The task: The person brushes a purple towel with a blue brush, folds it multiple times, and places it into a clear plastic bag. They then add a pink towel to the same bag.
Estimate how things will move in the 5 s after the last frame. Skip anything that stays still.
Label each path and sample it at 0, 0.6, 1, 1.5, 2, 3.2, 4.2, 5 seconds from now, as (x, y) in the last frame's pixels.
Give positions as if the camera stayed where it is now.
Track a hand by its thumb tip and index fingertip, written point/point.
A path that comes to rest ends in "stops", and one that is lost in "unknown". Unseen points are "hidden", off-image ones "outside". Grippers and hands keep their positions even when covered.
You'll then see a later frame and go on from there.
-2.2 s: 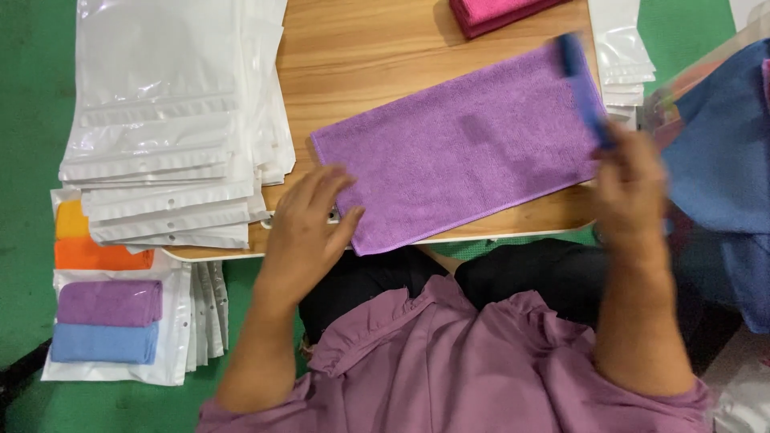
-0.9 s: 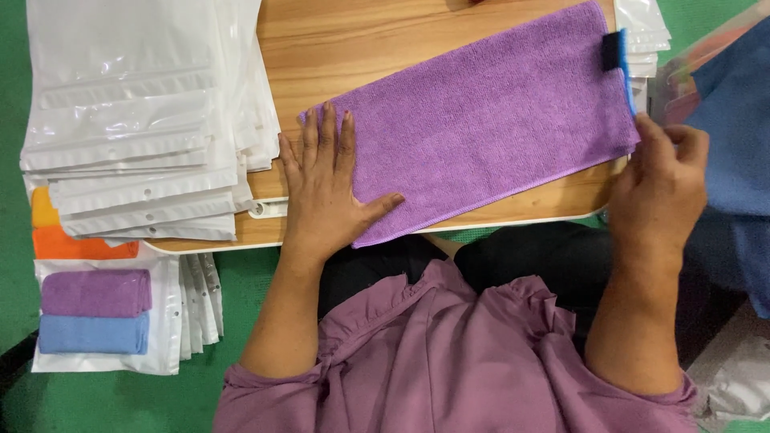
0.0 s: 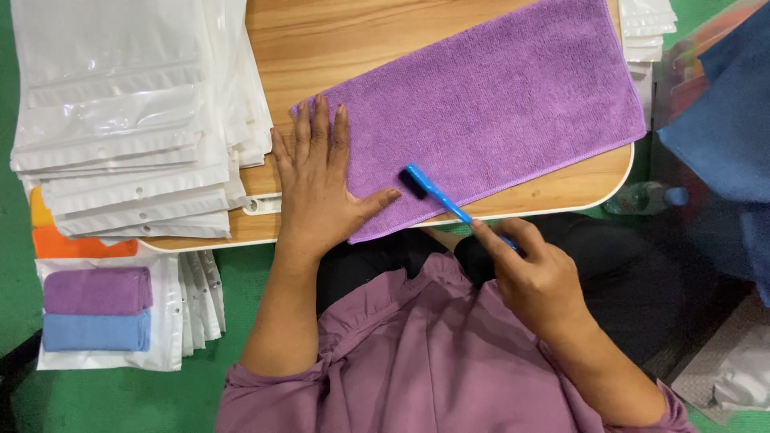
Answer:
purple towel: (472, 114) (472, 115) (468, 112) (453, 115) (500, 91) (476, 124) (517, 109) (518, 107)
blue brush: (455, 209) (468, 218) (655, 110) (593, 60) (376, 22) (360, 0) stops
left hand: (401, 191)/(341, 105) (400, 191)/(343, 105) (400, 191)/(343, 107) (397, 191)/(341, 107) (394, 194)/(345, 110) (321, 158)/(332, 114) (432, 156)/(443, 116) (442, 151)/(446, 102)
right hand: (519, 252)/(486, 220) (534, 252)/(500, 226) (663, 184)/(654, 145) (619, 113)/(604, 79) (425, 66)/(401, 50) (387, 243)/(357, 227) (570, 138)/(612, 84) (579, 131)/(599, 86)

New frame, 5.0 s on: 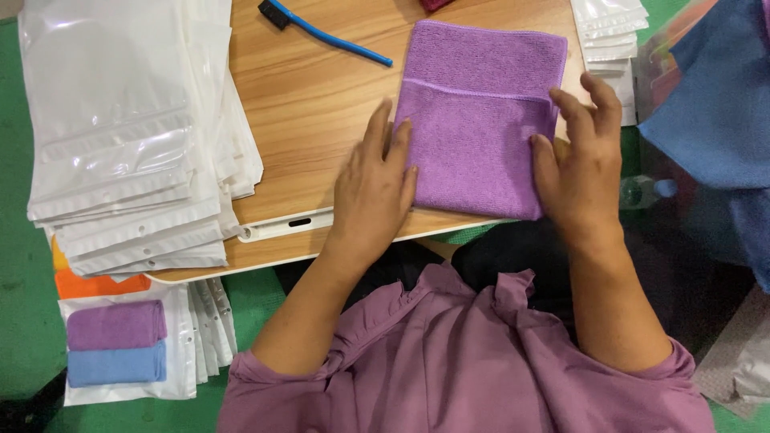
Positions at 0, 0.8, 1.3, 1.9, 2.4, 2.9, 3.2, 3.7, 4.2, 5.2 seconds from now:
purple towel: (479, 120) (478, 124) (477, 123) (460, 152) (468, 158) (469, 122) (459, 137) (465, 145) (491, 99) outside
left hand: (414, 168)/(411, 122) (460, 167)/(454, 113) (460, 167)/(451, 116) (398, 109)/(407, 82) (401, 134)/(398, 90) (382, 114)/(403, 90) (373, 162)/(392, 141) (403, 165)/(384, 110) (412, 125)/(396, 83) (438, 24)/outside
right hand: (541, 137)/(551, 94) (509, 87)/(516, 53) (493, 56)/(499, 41) (473, 147)/(465, 145) (528, 140)/(525, 107) (550, 100)/(541, 75) (547, 157)/(523, 128) (527, 156)/(522, 145) (559, 105)/(595, 26) outside

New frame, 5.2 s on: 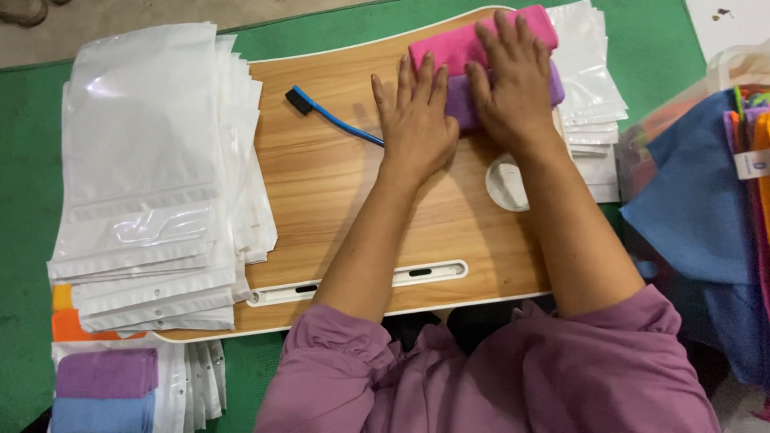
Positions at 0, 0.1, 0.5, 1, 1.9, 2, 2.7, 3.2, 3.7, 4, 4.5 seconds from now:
purple towel: (472, 99) (480, 95) (497, 92) (467, 104) (480, 105) (480, 105) (480, 105) (480, 105) (480, 105) (479, 101) (483, 97)
blue brush: (340, 123) (340, 123) (340, 123) (340, 123) (332, 135) (332, 139) (511, 197) (531, 200) (485, 226) stops
clear plastic bag: (142, 144) (142, 144) (142, 144) (142, 144) (144, 146) (143, 146) (218, 146) (288, 146) (277, 137) (265, 142) (267, 151)
left hand: (446, 119)/(445, 65) (450, 117)/(444, 67) (453, 114)/(445, 69) (431, 115)/(416, 71) (164, 216)/(157, 215) (164, 214)/(157, 215) (294, 178)/(277, 186) (392, 209)/(372, 181) (348, 182)/(355, 179) (344, 180)/(343, 179) (365, 183)/(369, 165)
right hand: (474, 64)/(482, 28) (459, 78)/(467, 43) (458, 79)/(464, 43) (465, 80)/(470, 45) (358, 168)/(357, 160) (357, 175)/(359, 175) (574, 191)/(554, 177) (581, 236)/(568, 204) (452, 205)/(445, 183) (409, 148)/(419, 105) (446, 133)/(440, 99)

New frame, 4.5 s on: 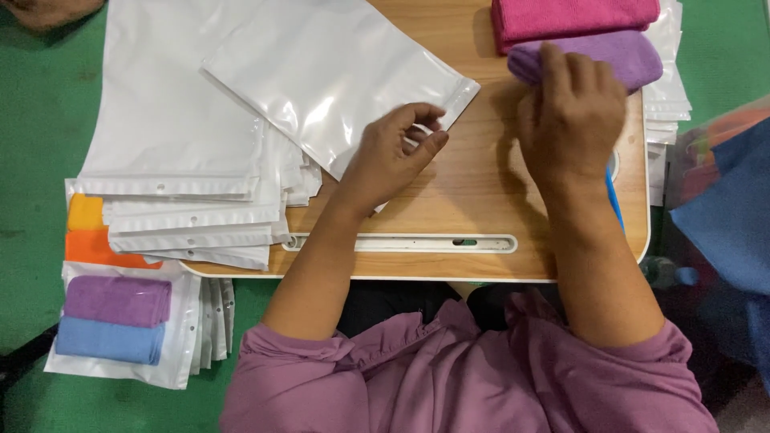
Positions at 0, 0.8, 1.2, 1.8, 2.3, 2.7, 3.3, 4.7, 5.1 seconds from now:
purple towel: (590, 58) (448, 121) (514, 104) (509, 124) (477, 152) (475, 155) (471, 158) (474, 155) (468, 149)
clear plastic bag: (339, 84) (326, 80) (347, 72) (339, 66) (354, 51) (354, 45) (373, 47) (400, 45) (406, 46)
left hand: (442, 136)/(443, 119) (448, 143)/(422, 59) (429, 182)/(417, 155) (392, 138)/(409, 135) (397, 133)/(409, 112) (394, 121)/(401, 111) (392, 121)/(409, 82) (426, 134)/(448, 88) (426, 129)/(446, 84)
right hand: (536, 95)/(542, 53) (481, 85)/(459, 60) (549, 59)/(538, 52) (525, 76)/(514, 78) (482, 103)/(492, 87) (478, 110)/(491, 102) (472, 123)/(479, 101) (471, 130)/(479, 97) (478, 174)/(466, 103)

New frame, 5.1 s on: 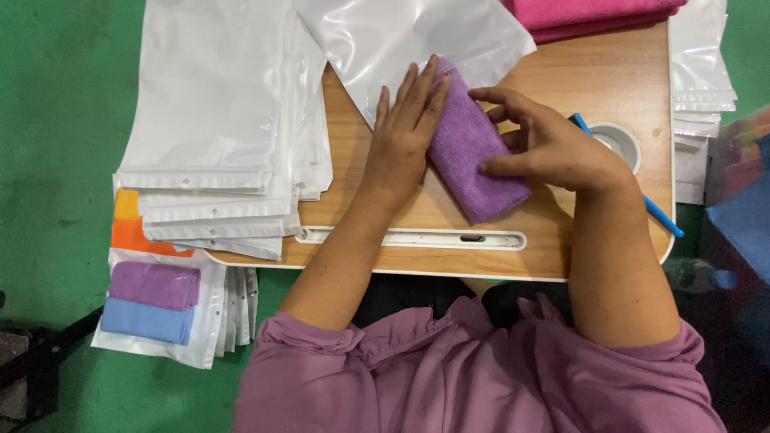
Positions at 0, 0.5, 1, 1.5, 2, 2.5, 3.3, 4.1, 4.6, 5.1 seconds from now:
purple towel: (469, 144) (451, 132) (444, 120) (435, 128) (387, 100) (396, 102) stops
clear plastic bag: (409, 42) (412, 52) (442, 78) (444, 96) (443, 102) (438, 95) (436, 89) (441, 102) stops
pink towel: (596, 16) (596, 16) (596, 16) (596, 16) (596, 16) (596, 16) (593, 4) (629, 70) (631, 157) (582, 261)
left hand: (432, 125)/(449, 79) (441, 138)/(460, 91) (469, 170)/(500, 133) (474, 190)/(503, 157) (470, 200)/(501, 170) (457, 200)/(486, 173) (433, 211)/(466, 200) (501, 202)/(471, 121) (520, 230)/(498, 134) (456, 200)/(466, 182)
right hand: (480, 169)/(469, 97) (476, 164)/(466, 112) (482, 188)/(483, 136) (488, 203)/(468, 170) (426, 155)/(403, 117) (455, 205)/(438, 180) outside/(661, 18) (699, 33)/outside (630, 151)/(633, 124) (585, 228)/(573, 202)

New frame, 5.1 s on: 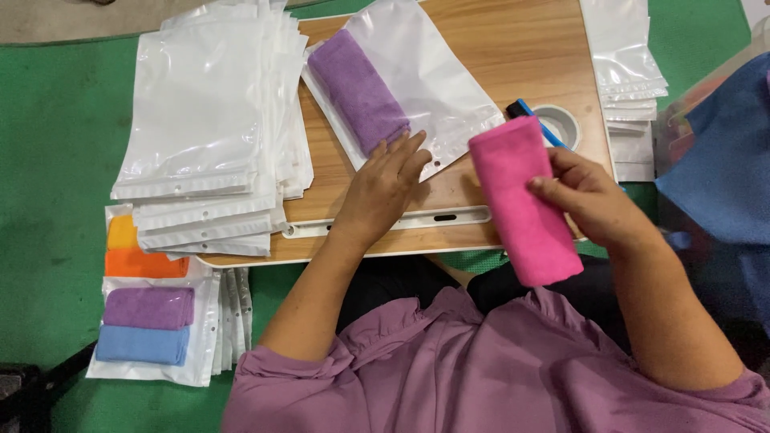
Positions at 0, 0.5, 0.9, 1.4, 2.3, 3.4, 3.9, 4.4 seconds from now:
purple towel: (359, 91) (359, 91) (359, 91) (359, 91) (359, 91) (359, 91) (359, 91) (388, 139)
clear plastic bag: (401, 87) (407, 84) (407, 85) (412, 93) (410, 111) (406, 102) (401, 99) (437, 146)
pink towel: (525, 201) (495, 216) (495, 223) (489, 186) (470, 166) (422, 93) (395, 73) (439, 113)
left hand: (421, 177)/(426, 157) (423, 167)/(438, 141) (422, 166)/(448, 143) (436, 183)/(460, 161) (462, 169)/(478, 149) (463, 157)/(472, 138) (467, 163)/(469, 137) (442, 141)/(428, 95)
right hand: (532, 184)/(521, 165) (484, 191)/(470, 173) (475, 195)/(467, 168) (494, 183)/(514, 156) (486, 234)/(478, 214) (465, 177)/(454, 150) (453, 171)/(433, 140) (471, 251)/(474, 232)

